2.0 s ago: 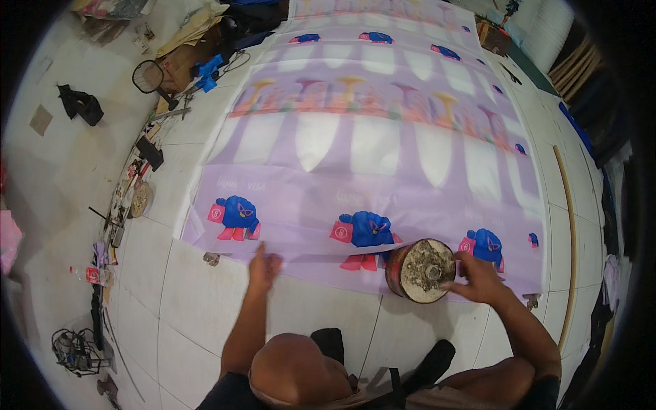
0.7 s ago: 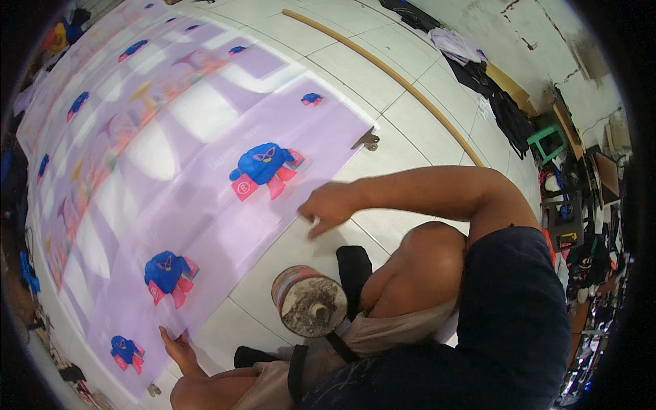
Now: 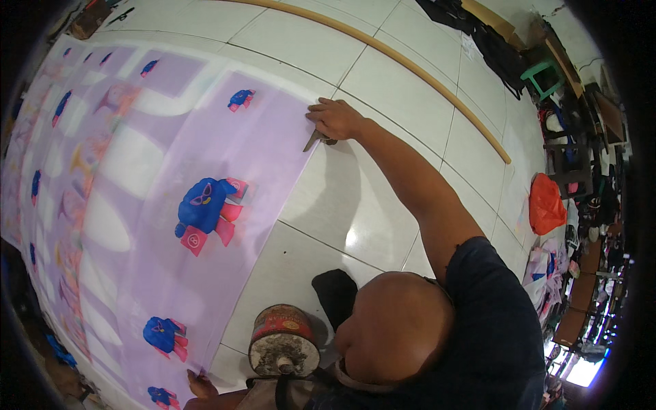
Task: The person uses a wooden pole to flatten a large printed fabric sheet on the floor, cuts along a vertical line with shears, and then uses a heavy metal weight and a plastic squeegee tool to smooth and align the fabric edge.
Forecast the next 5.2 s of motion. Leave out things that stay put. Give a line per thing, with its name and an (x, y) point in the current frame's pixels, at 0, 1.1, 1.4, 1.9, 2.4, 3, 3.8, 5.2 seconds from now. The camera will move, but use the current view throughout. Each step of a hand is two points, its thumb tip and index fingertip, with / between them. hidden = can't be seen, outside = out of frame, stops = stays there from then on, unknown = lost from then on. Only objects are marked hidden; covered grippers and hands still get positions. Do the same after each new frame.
wide metal bulldog clip: (318, 137) (318, 137) (318, 137) (318, 137) (318, 137) (322, 134) (322, 138) (306, 153)
large lilac printed fabric sheet: (144, 195) (143, 189) (146, 183) (163, 159) stops
left hand: (187, 369)/(194, 369) (199, 374)/(207, 379) (169, 319)/(158, 302) (288, 187)/(284, 162) (284, 187)/(286, 166) (284, 188)/(285, 168) (282, 188)/(285, 167) (283, 188)/(281, 170)
right hand: (317, 125)/(310, 115) (313, 129)/(312, 118) (313, 130)/(313, 119) (314, 132)/(313, 121) (318, 122)/(319, 111) (324, 141)/(335, 144) (329, 139)/(334, 149) (314, 157)/(322, 166)

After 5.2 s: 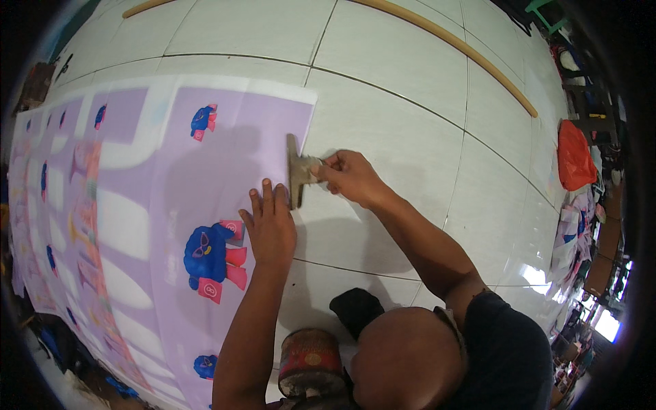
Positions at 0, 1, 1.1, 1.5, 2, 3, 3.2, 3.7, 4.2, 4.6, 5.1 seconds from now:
wide metal bulldog clip: (299, 170) (304, 133) (305, 133) stops
large lilac printed fabric sheet: (144, 220) (144, 220) (144, 220) (144, 220) (144, 220) (144, 220) (144, 220) (144, 220) (144, 220) (189, 303) (193, 299)
right hand: (311, 170)/(324, 172) (316, 129)/(326, 139) (316, 129)/(327, 140) (316, 128)/(328, 140) (317, 128)/(327, 140) (319, 128)/(334, 136) (330, 124)/(351, 114) (283, 263)/(276, 250) (245, 311)/(225, 299) (256, 303)/(230, 289) (248, 299)/(224, 287)

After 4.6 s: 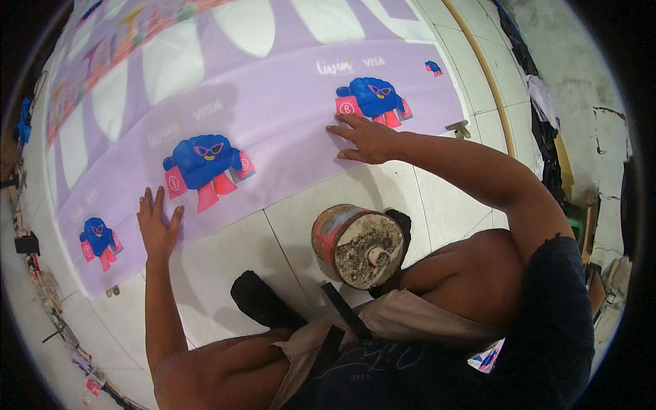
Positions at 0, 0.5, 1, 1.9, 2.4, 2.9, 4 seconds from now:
rusty red cylindrical can weight: (357, 246) (357, 246) (357, 246) (357, 246) (357, 246) (353, 246) (280, 151)
right hand: (342, 155)/(331, 127) (338, 147)/(329, 121) (342, 140)/(327, 118) (346, 145)/(329, 120) (345, 144)/(329, 118) (378, 280)/(370, 261) (287, 154)/(299, 132)

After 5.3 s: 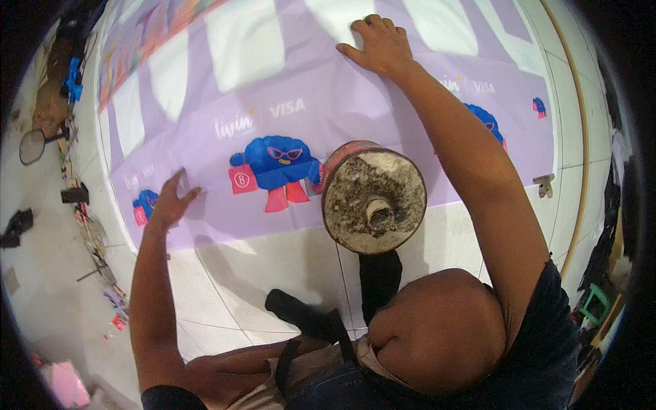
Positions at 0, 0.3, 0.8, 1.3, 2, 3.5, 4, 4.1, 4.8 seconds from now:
rusty red cylindrical can weight: (373, 197) (373, 197) (373, 197) (364, 183) (362, 195) stops
large lilac printed fabric sheet: (318, 97) (306, 107) (281, 80) (281, 80) (281, 80) (253, 124) (258, 104) (259, 104) (250, 93)
left hand: (197, 191)/(179, 170) (159, 193)/(149, 182) (152, 230)/(137, 217) (201, 218)/(187, 190) (151, 227)/(139, 216) (135, 224)/(124, 220) (146, 224)/(133, 215) stops
right hand: (342, 46)/(360, 25) (345, 34)/(357, 21) (368, 103)/(383, 79) (371, 214)/(398, 177) (366, 175)/(390, 144) (202, 166)/(192, 142) (220, 205)/(213, 180) stops

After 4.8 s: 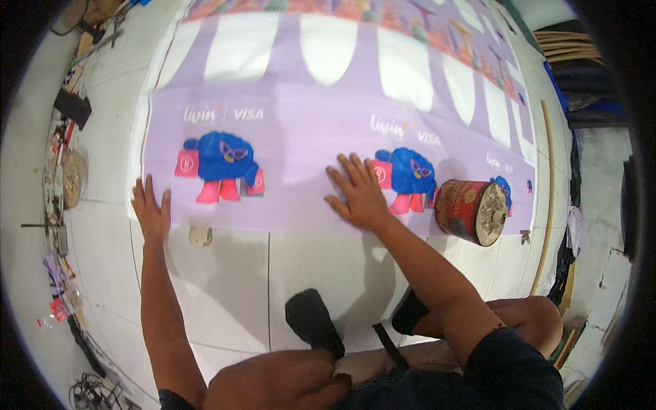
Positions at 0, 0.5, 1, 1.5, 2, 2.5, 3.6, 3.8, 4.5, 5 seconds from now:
left hand: (165, 192)/(148, 175) (167, 192)/(148, 177) (142, 229)/(139, 229) (166, 229)/(152, 224) (200, 240)/(188, 235) (282, 229)/(285, 217) (286, 226)/(284, 220) (288, 231)/(287, 221) (290, 231)/(289, 221) (196, 234)/(189, 239)

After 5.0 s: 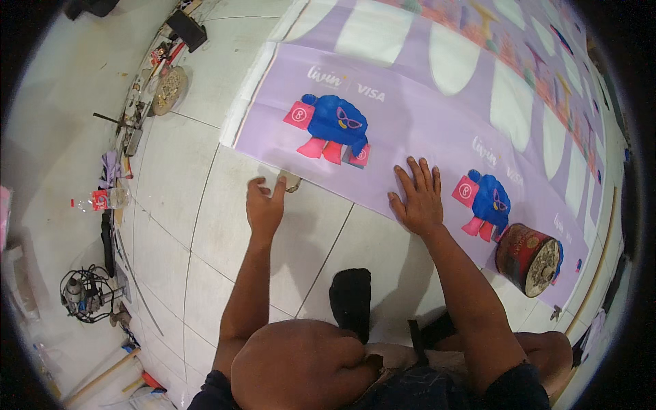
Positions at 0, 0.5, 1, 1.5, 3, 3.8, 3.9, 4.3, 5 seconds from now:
wide metal bulldog clip: (289, 181) (286, 180) (306, 209) (305, 177) (300, 175) (302, 173) (301, 174) (301, 169) (315, 177)
left hand: (281, 179)/(271, 181) (285, 179)/(277, 178) (298, 218)/(294, 214) (299, 185)/(298, 187) (264, 119)/(258, 98) (265, 118)/(259, 96) (265, 119)/(259, 97) (262, 116)/(255, 95) (235, 241)/(244, 234)
right hand: (393, 195)/(399, 168) (394, 195)/(400, 168) (395, 195)/(401, 168) (395, 195)/(401, 168) (303, 197)/(306, 206) (307, 194)/(307, 204) (306, 194)/(307, 204) (301, 195)/(298, 207) (523, 325)/(529, 304)

